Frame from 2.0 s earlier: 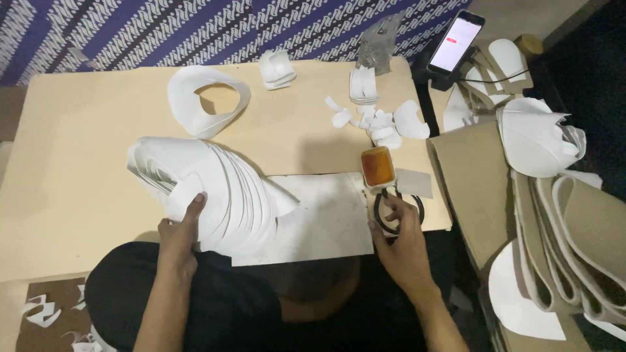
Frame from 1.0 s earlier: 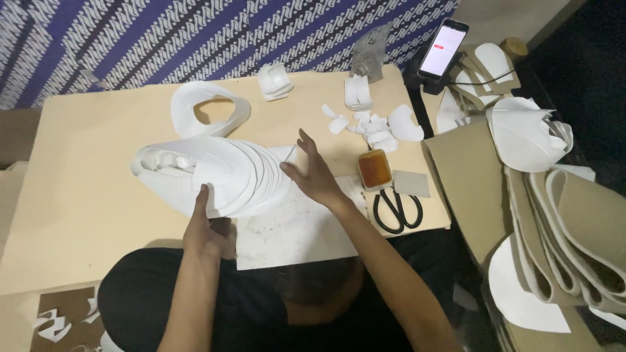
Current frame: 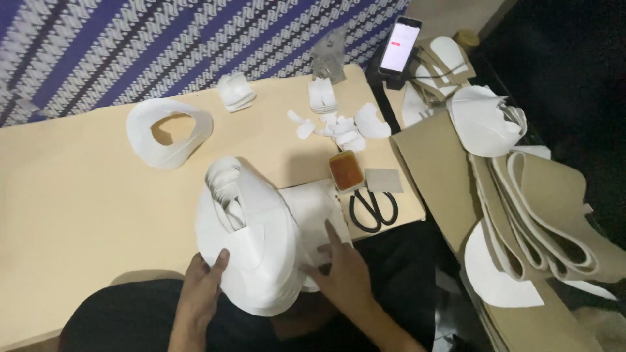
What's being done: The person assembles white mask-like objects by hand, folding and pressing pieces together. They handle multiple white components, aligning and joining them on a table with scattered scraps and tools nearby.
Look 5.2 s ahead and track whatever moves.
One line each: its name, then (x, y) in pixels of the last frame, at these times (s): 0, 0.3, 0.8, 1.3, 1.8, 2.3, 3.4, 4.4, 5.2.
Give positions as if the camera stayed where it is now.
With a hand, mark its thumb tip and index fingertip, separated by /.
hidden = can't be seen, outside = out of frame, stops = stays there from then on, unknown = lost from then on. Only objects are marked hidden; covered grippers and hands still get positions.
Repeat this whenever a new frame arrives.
white shoe upper: hidden hidden hidden (238, 223) (286, 279) (308, 279) (309, 289) (313, 285) (307, 275)
left hand: (224, 247)/(220, 247) (221, 228)/(182, 228) (229, 204)/(206, 222) (239, 207)/(187, 211) (259, 261)/(288, 223) (300, 257)/(301, 233) (301, 264)/(308, 238) (283, 242)/(308, 222) (306, 268)/(314, 265)
right hand: (298, 265)/(329, 222) (332, 203)/(345, 183) (341, 186)/(345, 182) (351, 195)/(359, 191) (366, 202)/(380, 200) (373, 269)/(359, 253) (368, 265)/(345, 253) (342, 283)/(345, 272) (346, 268)/(327, 254)

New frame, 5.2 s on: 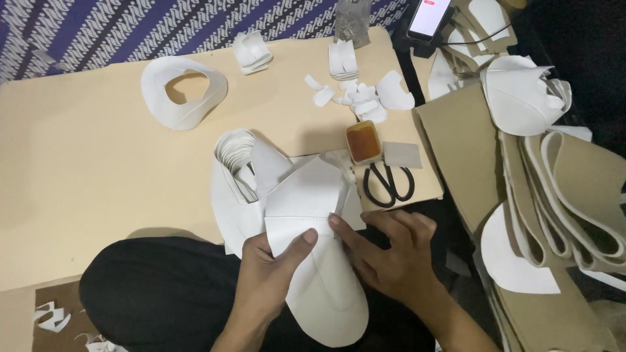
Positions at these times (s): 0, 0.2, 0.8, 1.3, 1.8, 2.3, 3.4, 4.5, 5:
white shoe upper: (313, 240) (308, 240) (315, 251) (312, 222) (307, 229) (304, 234) (290, 221) (265, 210) (274, 219)
left hand: (313, 232)/(321, 231) (312, 232)/(320, 234) (313, 227)/(322, 223) (277, 265)/(293, 219) (271, 238)/(293, 207) (264, 229)/(291, 197) (295, 241)/(290, 196) (278, 239)/(274, 226) (276, 248)/(276, 220)
right hand: (353, 236)/(335, 219) (365, 233)/(342, 219) (371, 246)/(353, 240) (333, 238)/(342, 228) (341, 235)/(336, 208) (354, 240)/(333, 223) (339, 242)/(330, 219) (363, 187)/(372, 169) (347, 160)/(354, 161)

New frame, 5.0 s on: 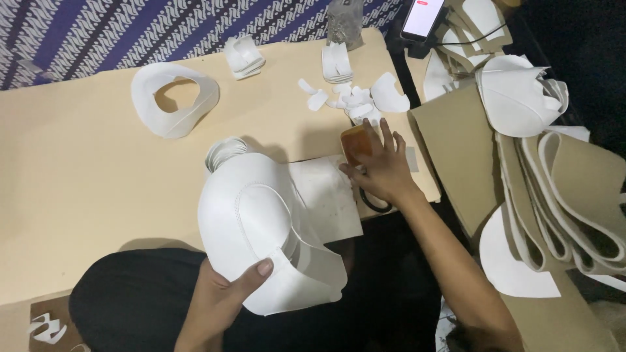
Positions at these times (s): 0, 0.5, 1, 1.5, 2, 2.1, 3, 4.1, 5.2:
white shoe upper: (266, 233) (281, 221) (290, 224) (292, 225) (300, 236) (299, 234) (308, 232) (289, 238) (157, 130)
left hand: (268, 263)/(269, 232) (290, 253)/(283, 213) (297, 258)/(291, 212) (308, 262)/(308, 233) (310, 264)/(296, 271) (308, 260)/(283, 271) (316, 242)/(318, 224) (279, 232)/(278, 202) (112, 135)/(121, 129)
right hand: (341, 167)/(349, 167) (370, 171)/(375, 160) (371, 175)/(385, 161) (351, 271)/(332, 245) (358, 255)/(326, 262) (361, 259)/(333, 269) (347, 259)/(331, 260) (344, 294)/(343, 301) (339, 223)/(352, 190)

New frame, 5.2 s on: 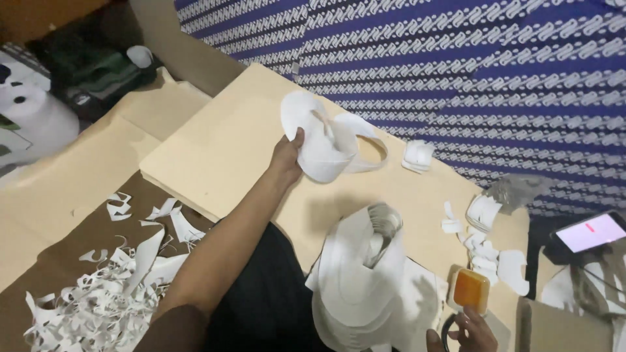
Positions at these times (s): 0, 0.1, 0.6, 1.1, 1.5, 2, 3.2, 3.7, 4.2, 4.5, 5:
white shoe upper: (319, 142) (315, 133) (293, 138) (312, 148) stops
white shoe upper: hidden hidden hidden hidden (373, 270) (377, 268) (450, 314) outside stops
left hand: (301, 129)/(304, 127) (289, 131)/(290, 140) (268, 134)/(260, 140) (402, 273)/(369, 222) (382, 252)/(334, 220) (381, 253)/(338, 222) (441, 273)/(469, 252) (436, 339)/(433, 313) (431, 338)/(422, 308) stops
right hand: (429, 329)/(460, 311) (429, 318)/(455, 301) (429, 319)/(455, 303) (473, 298)/(495, 290) (459, 286)/(468, 282) (487, 311)/(493, 297) (498, 316)/(519, 303) outside outside outside outside/(512, 348)

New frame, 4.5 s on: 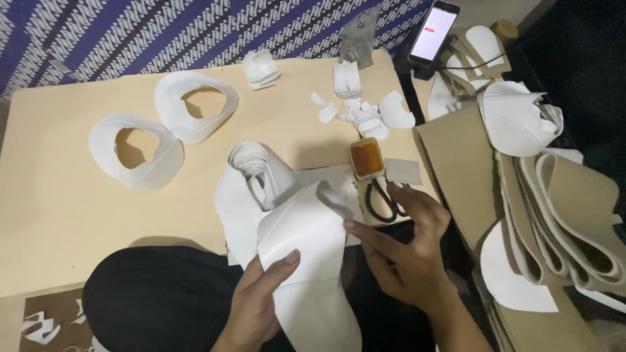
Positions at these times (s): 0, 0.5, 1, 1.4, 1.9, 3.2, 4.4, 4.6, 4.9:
white shoe upper: (306, 264) (307, 263) (309, 261) (310, 257) (311, 258) (311, 252) (306, 246) (306, 220) (297, 229)
left hand: (292, 254)/(297, 230) (295, 254)/(299, 229) (294, 246)/(300, 221) (294, 238)/(303, 215) (297, 243)/(305, 217) (314, 236)/(317, 214) (251, 221)/(295, 204) (285, 244)/(294, 214) (266, 240)/(283, 209)
right hand: (371, 233)/(350, 222) (362, 242)/(343, 221) (361, 249)/(339, 226) (362, 250)/(339, 232) (361, 232)/(343, 206) (335, 245)/(329, 224) (334, 244)/(338, 239) (322, 235)/(333, 229) (322, 234)/(325, 207)

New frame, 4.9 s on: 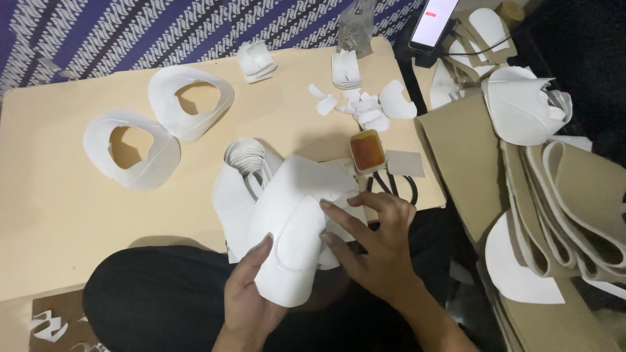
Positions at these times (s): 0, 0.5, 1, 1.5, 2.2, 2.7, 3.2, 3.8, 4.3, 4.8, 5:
white shoe upper: (298, 227) (295, 233) (287, 225) (284, 226) (294, 214) (280, 217) (287, 212) (297, 215) (307, 225) stops
left hand: (267, 239)/(284, 206) (252, 225)/(280, 197) (294, 263)/(291, 234) (302, 238)/(303, 226) (307, 239)/(310, 225) (275, 226)/(278, 212) (288, 226)/(291, 230) (299, 234)/(303, 242) (311, 238)/(315, 228) (313, 235)/(317, 229) (311, 231)/(314, 232)
right hand: (323, 232)/(326, 204) (335, 250)/(327, 234) (333, 244)/(340, 222) (331, 247)/(321, 228) (323, 256)/(342, 213) (351, 172)/(362, 173) (377, 176)/(381, 162) (379, 180)/(393, 168) (346, 242)/(329, 232) (341, 239)/(331, 230) (341, 245)/(333, 241)

